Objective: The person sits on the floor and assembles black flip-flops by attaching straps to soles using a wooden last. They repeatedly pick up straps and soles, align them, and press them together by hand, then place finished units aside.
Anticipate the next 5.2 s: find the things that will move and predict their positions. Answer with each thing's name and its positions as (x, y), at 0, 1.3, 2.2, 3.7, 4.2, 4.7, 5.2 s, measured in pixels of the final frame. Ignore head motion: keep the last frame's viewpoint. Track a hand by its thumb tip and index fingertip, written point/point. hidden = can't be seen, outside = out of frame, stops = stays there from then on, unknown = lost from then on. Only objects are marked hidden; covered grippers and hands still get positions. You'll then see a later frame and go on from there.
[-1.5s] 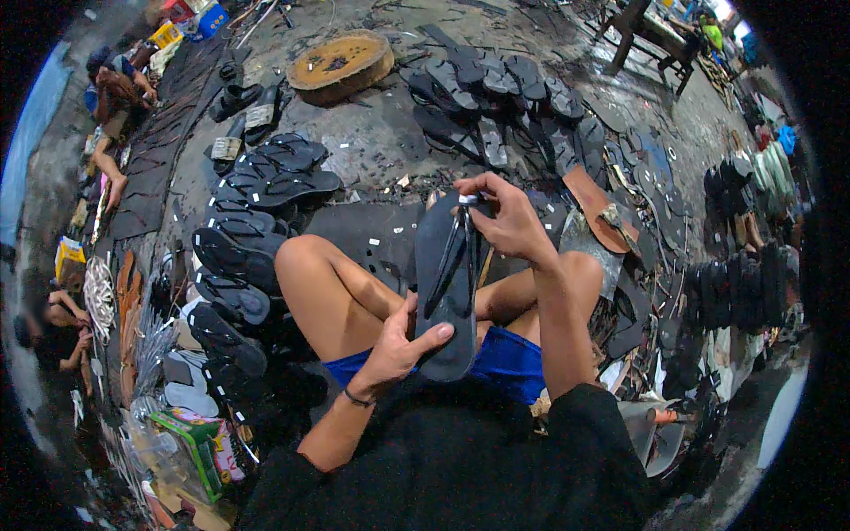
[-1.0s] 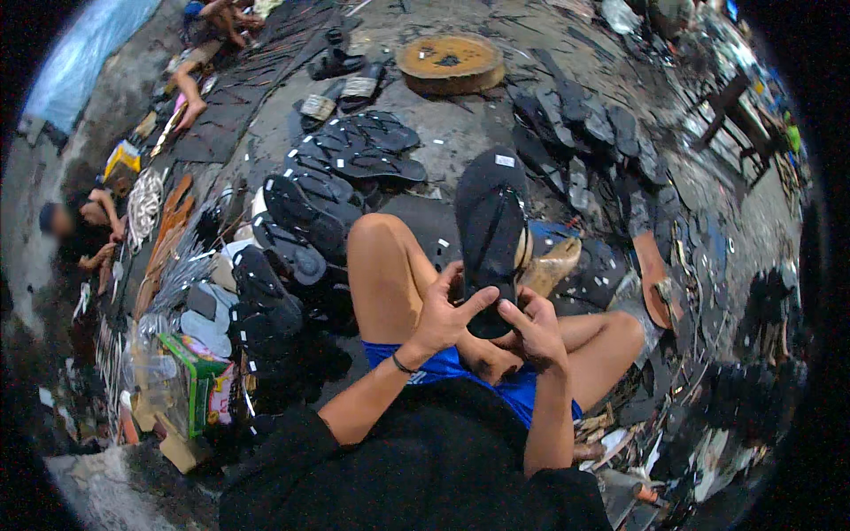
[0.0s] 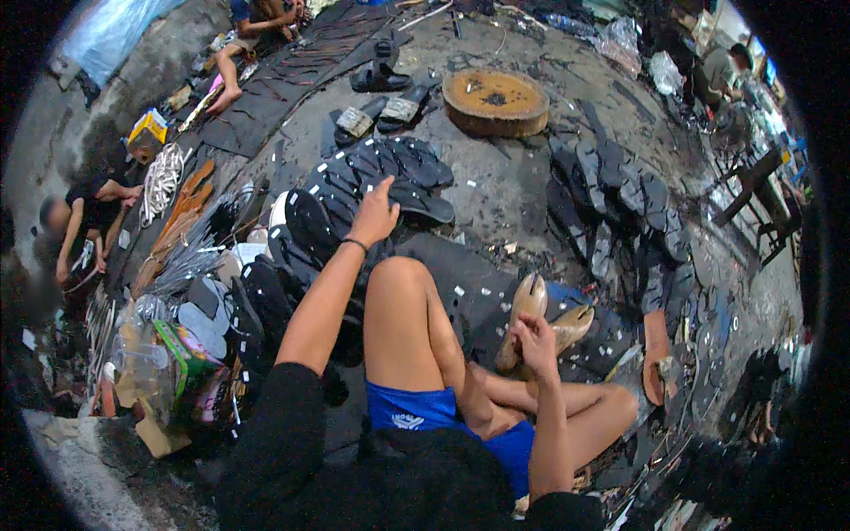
black flip-flop: (568, 219) (568, 219) (568, 219) (568, 219) (568, 219) (568, 219) (541, 247)
black flip-flop: (412, 204) (296, 255) (296, 255) (296, 255) hidden hidden hidden
left hand: (395, 205)/(388, 180) (358, 183)/(335, 179) (345, 265)/(336, 270) (339, 433)/(335, 423) (263, 446)/(259, 446) (342, 332)/(339, 320) (478, 296)/(469, 270)
right hand: (520, 323)/(520, 317) (530, 325)/(530, 320) (532, 325)/(532, 320) (531, 325)/(532, 319) (523, 330)/(526, 324) (557, 274)/(567, 271) (551, 308)/(561, 292)

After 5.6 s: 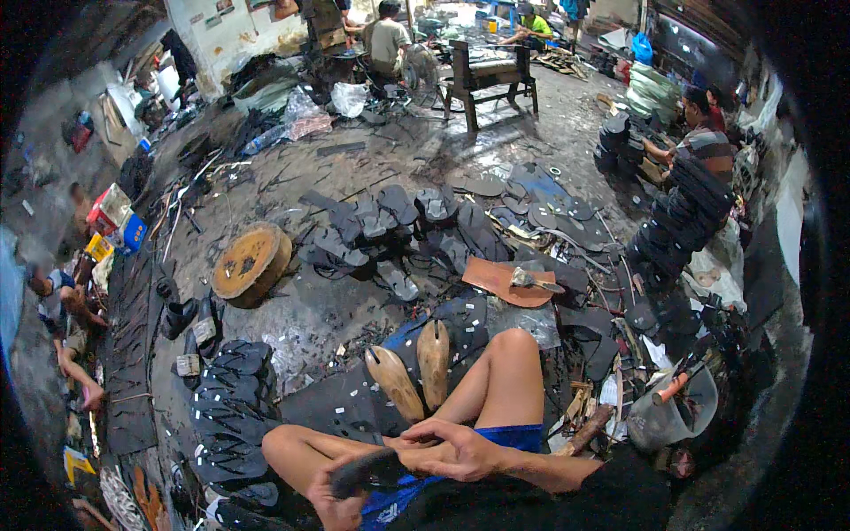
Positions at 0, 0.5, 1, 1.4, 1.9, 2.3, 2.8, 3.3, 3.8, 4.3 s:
black flip-flop: (368, 471) (408, 501) (372, 472) (379, 453) (359, 440) (334, 434) (348, 471) (336, 427) (329, 453) (388, 469)
wooden shoe last: (394, 381) (394, 381) (394, 381) (394, 381) (395, 374) (395, 435) (352, 468) (335, 426) (339, 452) (367, 490)
left hand: (361, 480)/(340, 456) (414, 509)/(399, 493) (381, 483)/(363, 465) (397, 471)/(400, 453) (337, 440)/(358, 419) (314, 431)/(335, 416) (330, 476)/(360, 447) (317, 453)/(345, 426) (324, 471)/(317, 437) (381, 492)/(351, 456)
right hand: (423, 470)/(408, 438) (459, 494)/(414, 486) (408, 443)/(395, 408) (426, 378)/(441, 347) (402, 403)/(412, 375) (433, 452)/(423, 435) (385, 500)/(380, 463) (373, 477)/(367, 434) (395, 497)/(385, 437) (408, 479)/(392, 477)

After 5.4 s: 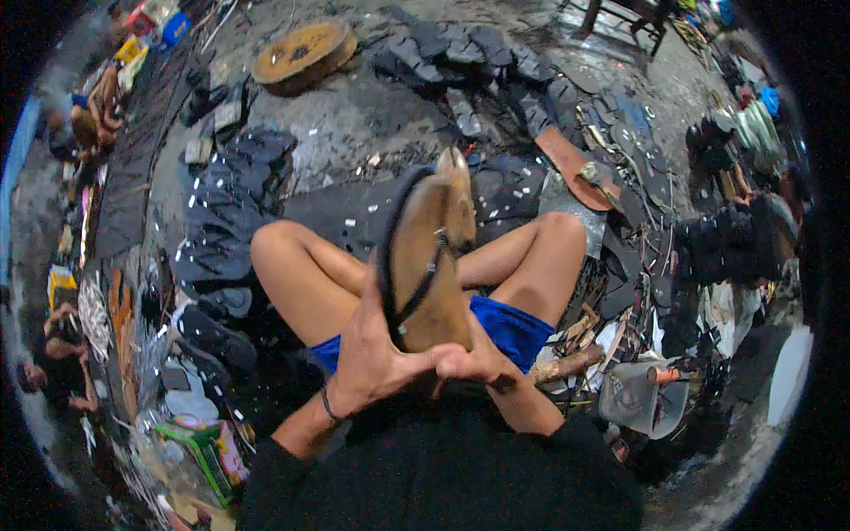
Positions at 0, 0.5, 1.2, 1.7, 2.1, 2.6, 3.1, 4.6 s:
black flip-flop: (396, 259) (449, 317) (466, 310) (438, 284) (437, 307) (367, 260) (321, 221) hidden
wooden shoe last: (429, 272) (489, 345) (491, 345) (464, 315) (441, 291) (413, 261) (425, 230) (374, 201)
left hand: (448, 352)/(389, 271) (417, 338)/(416, 359) (435, 387)/(434, 402) (410, 351)/(402, 306) (401, 358)/(402, 320) (343, 259)/(384, 215) (264, 196)/(329, 169) (321, 216)/(305, 189)
right hand: (450, 378)/(411, 291) (535, 342)/(493, 321) (534, 364)/(492, 329) (419, 349)/(440, 287) (417, 356)/(442, 300) (425, 324)/(453, 261) (436, 254)/(446, 226) (487, 185)/(492, 165)

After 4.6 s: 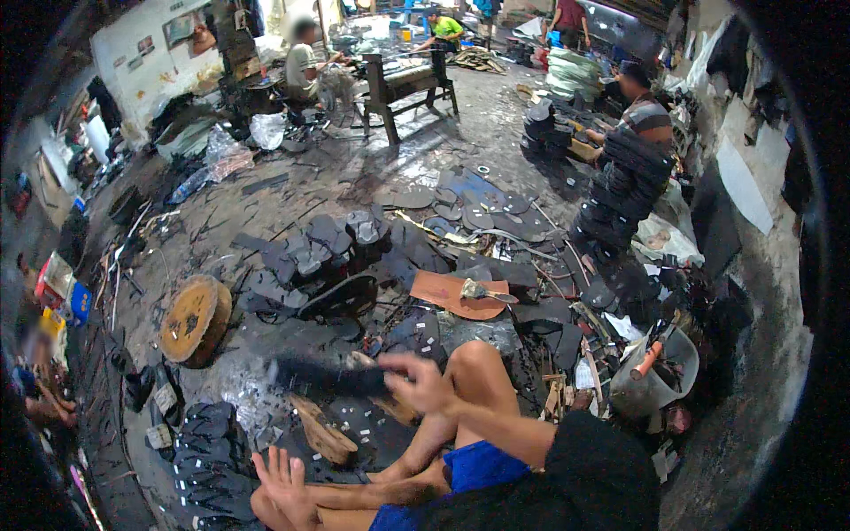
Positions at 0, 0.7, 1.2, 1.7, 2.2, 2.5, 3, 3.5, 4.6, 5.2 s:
black flip-flop: (332, 377) outside outside (378, 503) (322, 493) (359, 530) (320, 483) (357, 494) (389, 494) (392, 493)
wooden shoe last: (389, 396) (389, 396) (389, 396) (382, 389) (411, 516) (360, 527) (330, 475) (362, 512) (429, 498) (437, 496)
left hand: (288, 473)/(264, 454) outside/(393, 527) outside (387, 514)/(388, 497) (322, 506)/(335, 482) outside/(355, 508) (353, 496)/(327, 481) (337, 504)/(349, 489) (360, 523)/(350, 501) (417, 527)/(403, 507)
right hand: (392, 376)/(385, 358) outside/(397, 518) (448, 529)/(422, 522) (391, 403)/(393, 378) (447, 516)/(430, 496) outside/(383, 513) (383, 519)/(368, 476) outside/(392, 495) (460, 525)/(423, 521) (479, 530)/(427, 517)

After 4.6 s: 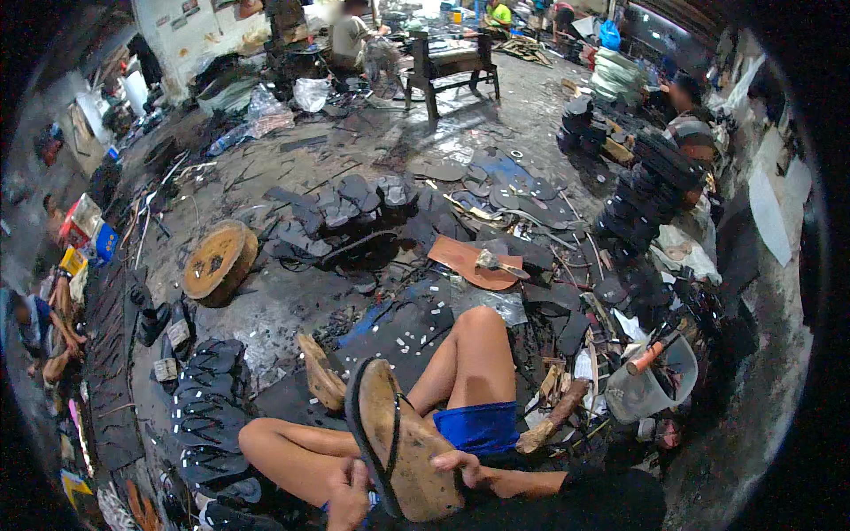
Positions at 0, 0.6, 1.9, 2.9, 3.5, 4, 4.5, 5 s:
black flip-flop: (372, 438) (375, 437) (322, 427) (223, 510) hidden hidden hidden hidden
black flip-flop: hidden hidden hidden hidden (316, 406) (394, 492) stops
wooden shoe last: (409, 449) (417, 448) (353, 419) (364, 354) stops
left hand: (339, 463)/(334, 442) (393, 479)/(384, 458) (284, 410)/(315, 385) (213, 501)/(189, 498) (290, 420)/(267, 410) (396, 505)/(380, 478) (401, 515)/(386, 486) (396, 514)/(384, 497)
right hand: (433, 478)/(399, 471) (450, 486)/(403, 467) (380, 444)/(376, 406) (348, 312)/(356, 303) (382, 415)/(372, 397) (442, 487)/(386, 479) (431, 496)/(399, 485) (431, 505)/(396, 489)

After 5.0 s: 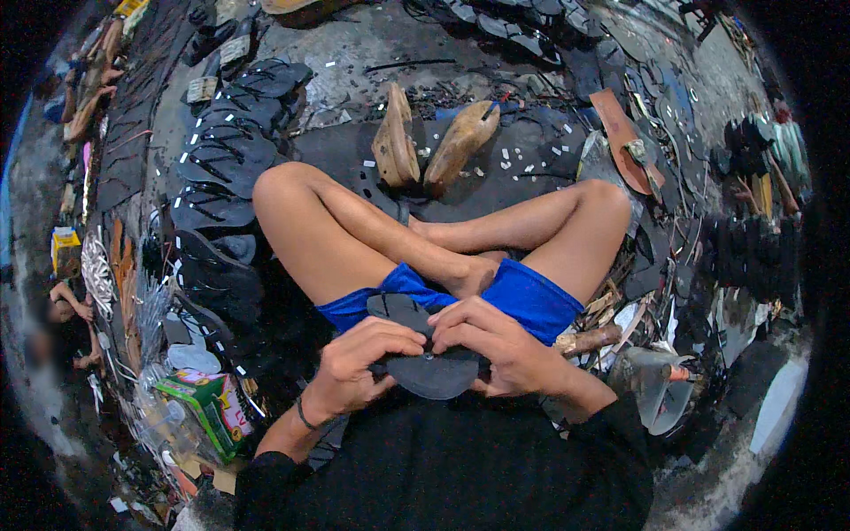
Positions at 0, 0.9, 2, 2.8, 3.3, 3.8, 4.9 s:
black flip-flop: (425, 350) (354, 225) (360, 198) (391, 244) (388, 253) (376, 222) (517, 244)
wooden shoe last: (396, 141) (432, 143) (373, 190) (357, 279) (346, 296) (408, 228) (569, 279)
left hand: (416, 374)/(417, 347) (342, 220)/(375, 194) (360, 242)/(383, 223) (364, 277)/(352, 239) (386, 277)/(340, 224) (472, 326)/(380, 208) (445, 335)/(457, 286)
right hand: (457, 380)/(440, 346) (454, 159)/(440, 147) (394, 283)/(416, 221) (432, 311)/(410, 280) (418, 339)/(400, 330) (442, 371)/(458, 252) (526, 346)/(520, 261)

